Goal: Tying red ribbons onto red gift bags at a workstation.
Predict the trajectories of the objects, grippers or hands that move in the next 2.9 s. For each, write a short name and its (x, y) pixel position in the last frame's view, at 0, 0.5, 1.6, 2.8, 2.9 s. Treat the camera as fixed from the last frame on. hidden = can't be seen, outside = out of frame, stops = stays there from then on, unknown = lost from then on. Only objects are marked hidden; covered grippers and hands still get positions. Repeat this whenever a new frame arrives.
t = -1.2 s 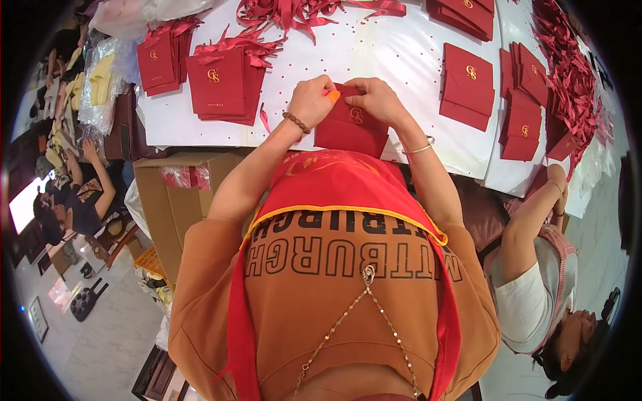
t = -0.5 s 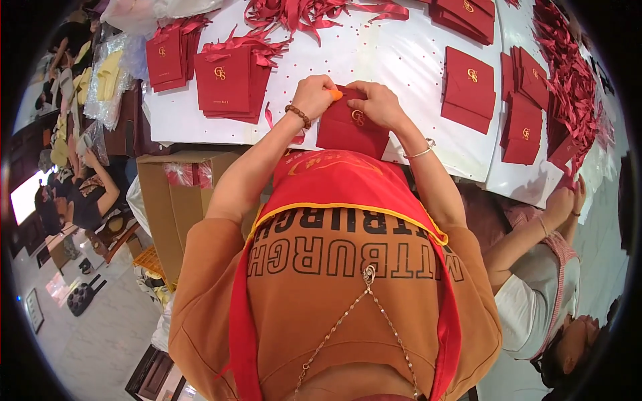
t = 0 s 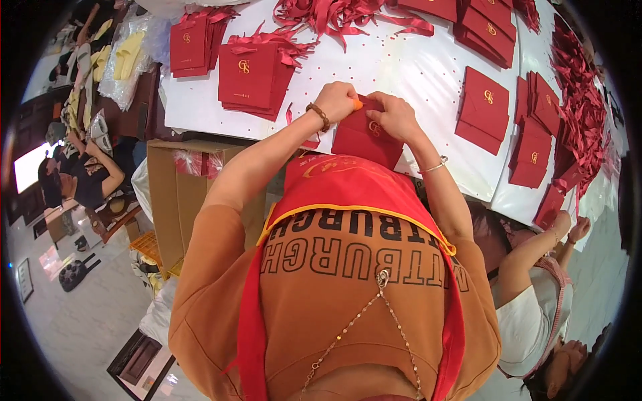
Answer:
red ribbon: (290, 115) (290, 114) (290, 119) (317, 126) (317, 126)

